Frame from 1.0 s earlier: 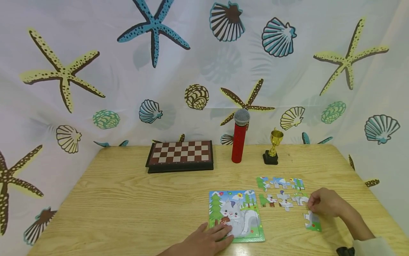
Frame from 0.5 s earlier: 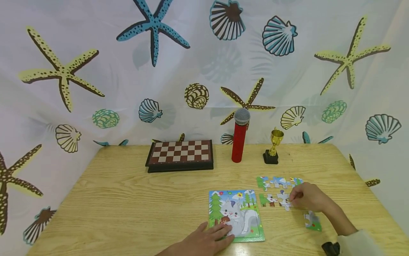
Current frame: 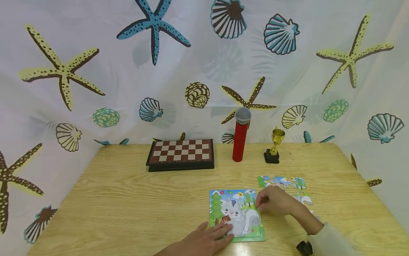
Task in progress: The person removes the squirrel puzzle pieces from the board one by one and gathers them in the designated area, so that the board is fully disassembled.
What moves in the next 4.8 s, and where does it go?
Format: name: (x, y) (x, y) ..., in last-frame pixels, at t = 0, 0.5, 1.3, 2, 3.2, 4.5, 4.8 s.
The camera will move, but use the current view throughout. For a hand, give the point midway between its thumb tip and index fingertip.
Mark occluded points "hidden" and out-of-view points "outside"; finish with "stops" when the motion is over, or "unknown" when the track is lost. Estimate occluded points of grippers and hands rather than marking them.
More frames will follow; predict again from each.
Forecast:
gray squirrel body puzzle piece: (238, 227) (238, 227) (237, 228) (248, 223) (291, 219) hidden (291, 219)
right hand: (242, 200) (225, 208) (225, 212) (236, 206) (273, 203) (229, 202) (219, 205)

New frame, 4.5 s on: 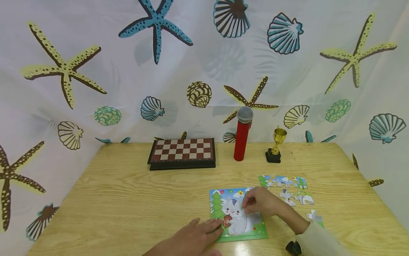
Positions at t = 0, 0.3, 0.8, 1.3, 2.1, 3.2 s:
tree trunk and acorn puzzle piece: (223, 226) (223, 226) (223, 226) (222, 228) (222, 227) (270, 213)
right hand: (230, 201) (220, 205) (214, 210) (212, 210) (212, 209) (253, 194)

